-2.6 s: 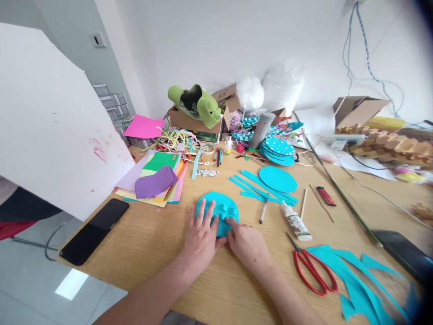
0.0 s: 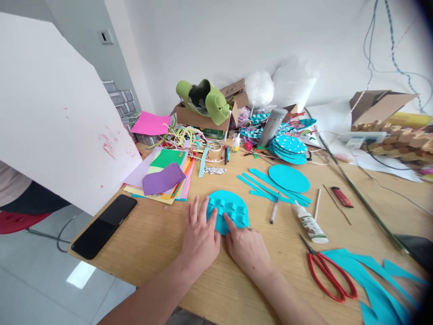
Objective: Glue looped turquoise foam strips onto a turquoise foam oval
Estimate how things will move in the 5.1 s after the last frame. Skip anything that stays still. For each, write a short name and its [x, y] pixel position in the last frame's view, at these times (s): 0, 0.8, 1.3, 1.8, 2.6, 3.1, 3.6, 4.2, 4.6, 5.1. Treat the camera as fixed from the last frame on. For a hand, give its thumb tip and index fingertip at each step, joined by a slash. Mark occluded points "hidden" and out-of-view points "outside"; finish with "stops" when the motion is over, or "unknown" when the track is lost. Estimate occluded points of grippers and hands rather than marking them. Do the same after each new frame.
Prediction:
turquoise foam oval with looped strips: [227, 212] [227, 212] [227, 212] [227, 212] [227, 212] [227, 212] [227, 212] [229, 210] [227, 202] [226, 201]
left hand: [212, 230]/[217, 210] [213, 230]/[217, 213] [215, 224]/[218, 213] [217, 217]/[218, 215] [214, 214]/[216, 218] [200, 207]/[205, 191] [198, 211]/[203, 193] [210, 208]/[203, 191] [214, 213]/[204, 187] [215, 213]/[202, 185]
right hand: [230, 232]/[224, 215] [230, 232]/[224, 215] [230, 230]/[225, 215] [231, 232]/[224, 216] [231, 231]/[224, 215] [232, 231]/[225, 214] [259, 216]/[258, 202] [254, 215]/[244, 211] [252, 213]/[244, 202] [253, 212]/[248, 196]

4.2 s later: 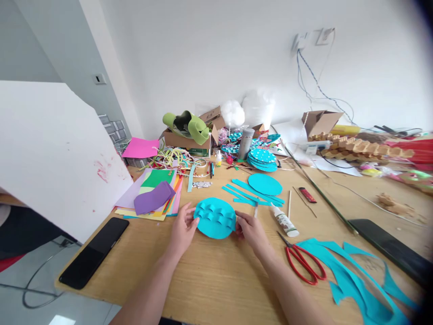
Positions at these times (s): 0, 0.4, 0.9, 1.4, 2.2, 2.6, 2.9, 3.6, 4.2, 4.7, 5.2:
turquoise foam oval with looped strips: [215, 218] [212, 210] [212, 209] [211, 211] [214, 229] [214, 222] [211, 223] [208, 225] stops
left hand: [198, 218]/[192, 204] [201, 221]/[192, 199] [202, 221]/[190, 197] [199, 219]/[186, 198] [195, 225]/[190, 200] [199, 221]/[194, 201] [202, 224]/[199, 203] [206, 224]/[196, 208] stops
right hand: [237, 219]/[229, 217] [233, 216]/[228, 209] [233, 215]/[231, 203] [236, 211]/[229, 208] [229, 218]/[224, 226] [227, 220]/[222, 222] [223, 223]/[218, 223] [219, 228]/[214, 229] stops

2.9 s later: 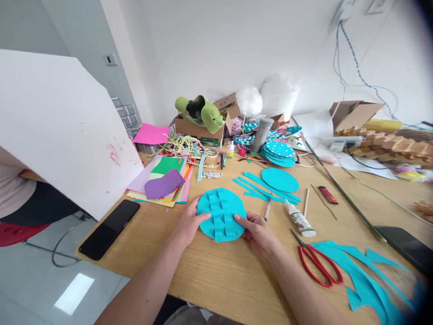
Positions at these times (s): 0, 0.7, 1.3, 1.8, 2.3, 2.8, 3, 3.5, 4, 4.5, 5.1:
right hand: [235, 215]/[229, 214] [230, 220]/[224, 220] [229, 220]/[224, 221] [229, 220]/[223, 221] [229, 220]/[223, 223] [229, 220]/[223, 223] [229, 220]/[223, 223] [229, 220]/[223, 223] [229, 220]/[223, 223] [229, 221]/[223, 223] [231, 218]/[225, 220]

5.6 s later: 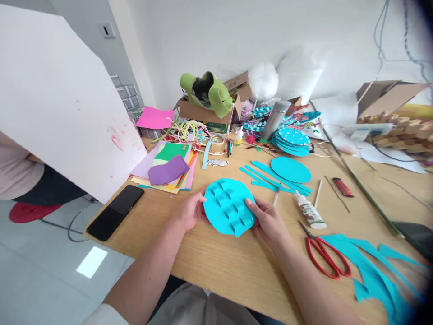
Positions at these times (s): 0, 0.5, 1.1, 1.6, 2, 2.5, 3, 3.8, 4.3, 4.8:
turquoise foam oval with looped strips: [229, 207] [231, 193] [232, 213] [233, 195] [229, 205] [232, 207] stops
left hand: [209, 199]/[213, 197] [217, 204]/[217, 198] [213, 206]/[219, 193] [212, 188]/[220, 188] [216, 191]/[219, 184] [219, 194]/[223, 188] [219, 196]/[224, 190] [218, 194]/[222, 187] stops
right hand: [247, 199]/[239, 193] [265, 191]/[246, 191] [252, 201]/[246, 189] [250, 200]/[252, 197] [239, 206]/[237, 193] [239, 205]/[240, 193] stops

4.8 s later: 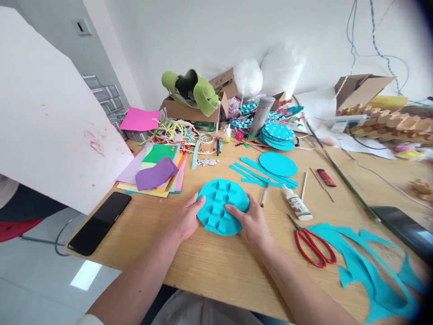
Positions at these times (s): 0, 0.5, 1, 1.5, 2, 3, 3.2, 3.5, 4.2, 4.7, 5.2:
turquoise foam oval with looped strips: [223, 207] [215, 201] [221, 211] [221, 211] [220, 211] [224, 201] [223, 196] [223, 197] [225, 195] stops
white glue bottle: [298, 205] [298, 205] [298, 205] [298, 205] [296, 186] [260, 187] [261, 189] [265, 190] [263, 185] stops
left hand: [207, 195]/[210, 187] [197, 188]/[207, 183] [188, 186]/[189, 181] [188, 186]/[188, 194] [206, 200]/[203, 188] [214, 221]/[211, 186] [207, 210]/[208, 184] [212, 209]/[206, 178] [222, 216]/[216, 180] [221, 210]/[215, 178] [247, 236]/[239, 233]
right hand: [227, 204]/[232, 191] [243, 194]/[242, 183] [246, 192]/[250, 184] [281, 184]/[274, 186] [294, 194]/[299, 185] [265, 188]/[269, 185] [267, 185]/[267, 184] [272, 182]/[268, 184] [268, 176]/[266, 184] [258, 181]/[264, 186] [254, 183]/[261, 189]

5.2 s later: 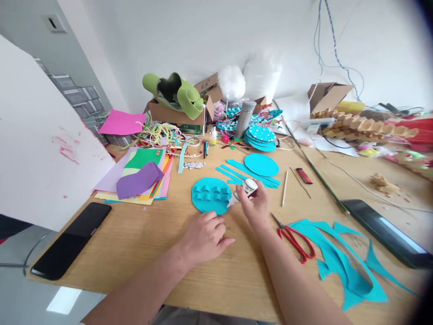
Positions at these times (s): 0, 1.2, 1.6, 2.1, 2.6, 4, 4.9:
right hand: [237, 185]/[245, 190] [232, 190]/[241, 194] stops

